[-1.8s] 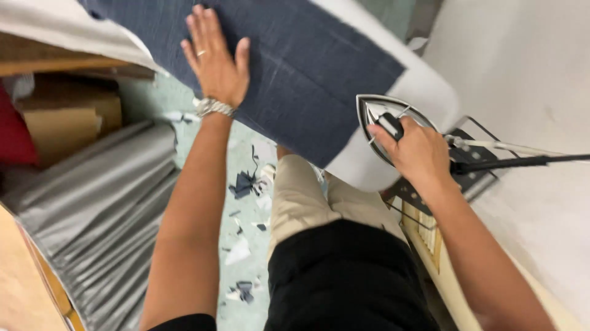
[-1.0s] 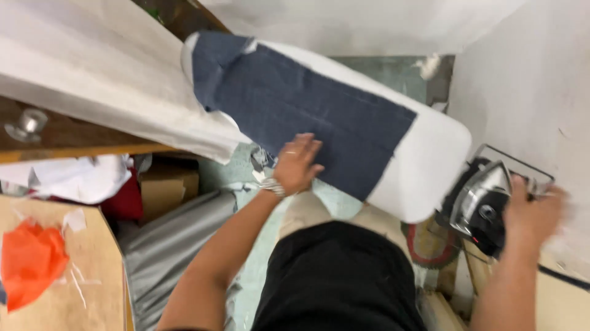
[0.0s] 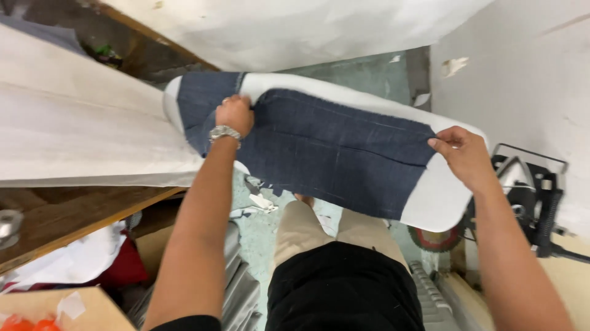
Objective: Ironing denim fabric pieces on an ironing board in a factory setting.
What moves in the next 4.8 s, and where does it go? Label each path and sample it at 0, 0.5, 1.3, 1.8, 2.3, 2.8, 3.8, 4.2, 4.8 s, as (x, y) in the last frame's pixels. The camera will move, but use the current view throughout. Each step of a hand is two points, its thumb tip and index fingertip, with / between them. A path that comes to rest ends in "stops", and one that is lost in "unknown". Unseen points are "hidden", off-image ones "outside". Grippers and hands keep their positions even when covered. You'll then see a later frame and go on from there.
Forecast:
dark blue denim panel: (332, 149) (342, 135) (336, 146) (332, 142) (332, 142) (332, 137) (291, 147) (119, 160) (215, 102)
dark blue denim panel: (201, 101) (201, 101) (201, 101) (201, 101) (201, 101) (201, 101) (201, 101) (243, 92) (322, 167)
left hand: (248, 109)/(246, 99) (223, 141)/(227, 140) (293, 158)/(280, 135) (306, 156)/(291, 131) (347, 184)/(343, 156) (255, 139)/(227, 132) (220, 163)/(215, 163) (86, 154)/(80, 144) (162, 135)/(145, 131)
right hand: (432, 141)/(438, 141) (454, 198)/(457, 197) (399, 170)/(414, 147) (403, 179)/(415, 151) (414, 160)/(426, 141) (413, 133)/(427, 114) (291, 100)/(299, 87) (276, 116)/(276, 108) (360, 193)/(366, 190)

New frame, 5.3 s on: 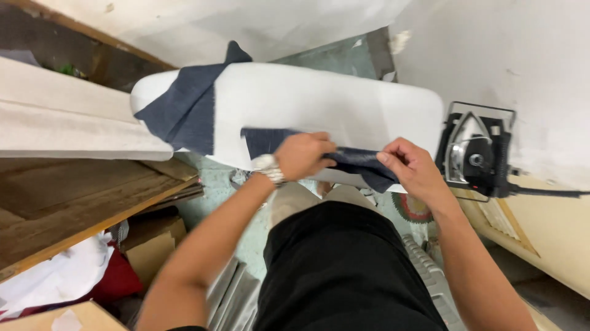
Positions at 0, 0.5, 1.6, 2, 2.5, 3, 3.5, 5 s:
steam iron with black handle: (474, 154) (474, 154) (474, 154) (474, 154) (475, 159) (436, 147) (415, 139) (415, 148)
dark blue denim panel: (332, 158) (347, 134) (310, 122) (303, 126) stops
left hand: (337, 164)/(335, 158) (261, 98)/(249, 83) (268, 140)/(252, 116) (273, 152)/(266, 126) (371, 165)/(381, 129) (373, 168)/(381, 120) (374, 162)/(380, 121) (371, 169)/(383, 124)
right hand: (378, 156)/(381, 160) (469, 103)/(459, 97) (371, 164)/(374, 133) (416, 160)/(429, 129) (508, 134)/(502, 146) (431, 145)/(449, 144) (397, 156)/(419, 140) (396, 167)/(421, 152)

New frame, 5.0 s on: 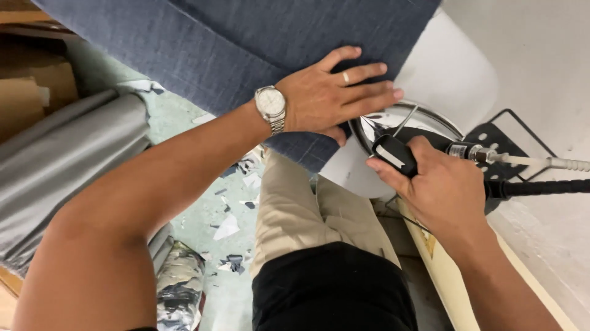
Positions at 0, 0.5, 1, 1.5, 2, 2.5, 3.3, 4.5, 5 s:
steam iron with black handle: (410, 147) (385, 130) (358, 112) (328, 91) (281, 71) (245, 49) outside (162, 40) (227, 32)
left hand: (336, 144)/(393, 95) (317, 129)/(351, 72) (286, 112)/(312, 45) (248, 82)/(265, 17) (193, 43)/outside (153, 21)/outside (105, 20)/outside outside outside
right hand: (369, 169)/(415, 163) (347, 158)/(398, 158) (326, 145)/(376, 143) (295, 128)/(346, 121) (251, 113)/(305, 102) (214, 91)/(273, 81) (144, 50)/(213, 38) (143, 75)/(209, 64) (215, 60)/(274, 60)

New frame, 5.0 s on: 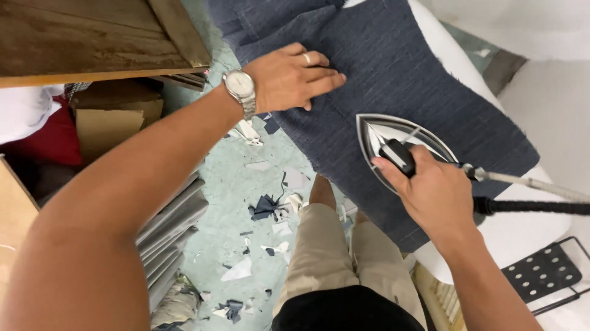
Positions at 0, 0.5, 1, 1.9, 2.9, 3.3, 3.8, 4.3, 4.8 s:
steam iron with black handle: (407, 158) (375, 130) (345, 103) (403, 152) (359, 139) (445, 177) (400, 147) (478, 209) (439, 179)
left hand: (311, 105)/(342, 79) (299, 116)/(343, 67) (267, 81)/(280, 63) (317, 101)/(344, 78) (281, 85)/(305, 70) (351, 134)/(387, 110) (341, 127)/(372, 85) (380, 152)/(418, 125) (368, 168)/(413, 124)
right hand: (380, 167)/(417, 172) (339, 134)/(378, 135) (307, 112)/(351, 110) (373, 161)/(407, 161) (325, 158)/(362, 152) (423, 190)/(450, 183) (364, 160)/(405, 157) (458, 224)/(489, 224) (408, 194)/(442, 184)

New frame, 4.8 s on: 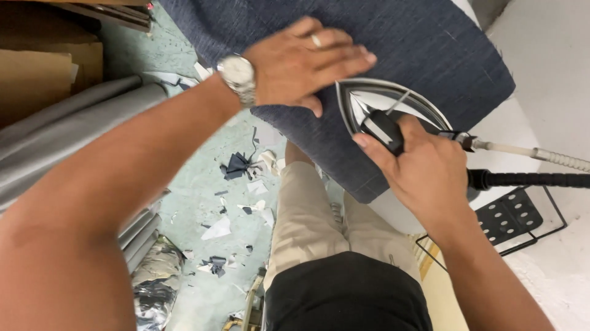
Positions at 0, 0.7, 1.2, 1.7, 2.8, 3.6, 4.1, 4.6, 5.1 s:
steam iron with black handle: (396, 124) (428, 180) (422, 155) (441, 206) (406, 150) (330, 65) (304, 36) (340, 1) outside
left hand: (320, 115)/(367, 54) (350, 111)/(379, 73) (350, 141)/(406, 92) (371, 85)/(383, 49) unknown
right hand: (360, 143)/(401, 131) (393, 199)/(432, 186) (389, 174)/(426, 175) (406, 225)/(441, 215) (364, 166)/(409, 172) (283, 89)/(340, 87) (256, 63)/(315, 62) (300, 9)/(352, 25) outside

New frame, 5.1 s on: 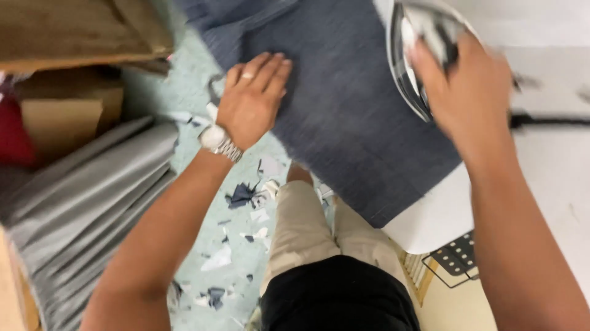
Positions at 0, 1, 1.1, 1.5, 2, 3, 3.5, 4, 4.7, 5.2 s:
steam iron with black handle: (438, 60) (330, 105) (321, 100) (326, 102) (408, 170) (483, 266) (481, 252) stops
dark blue denim panel: (355, 101) (355, 101) (355, 101) (355, 101) (355, 101) (355, 101) (355, 101) (378, 129) (427, 184) (525, 235)
left hand: (283, 84)/(288, 58) (272, 98)/(300, 45) (270, 92)/(276, 40) (226, 155)/(218, 132) (309, 103)/(301, 78) (381, 209)/(386, 182) (305, 184)/(308, 160) (316, 18)/outside (329, 32)/(319, 16) (294, 55)/(302, 44)
right hand: (415, 44)/(443, 47) (294, 108)/(335, 107) (290, 102)/(329, 103) (284, 99)/(323, 91) (386, 182)/(410, 169) (513, 251)/(496, 260) (509, 243)/(528, 245) (444, 129)/(461, 125) (510, 205)/(511, 206) (467, 278)/(470, 266)

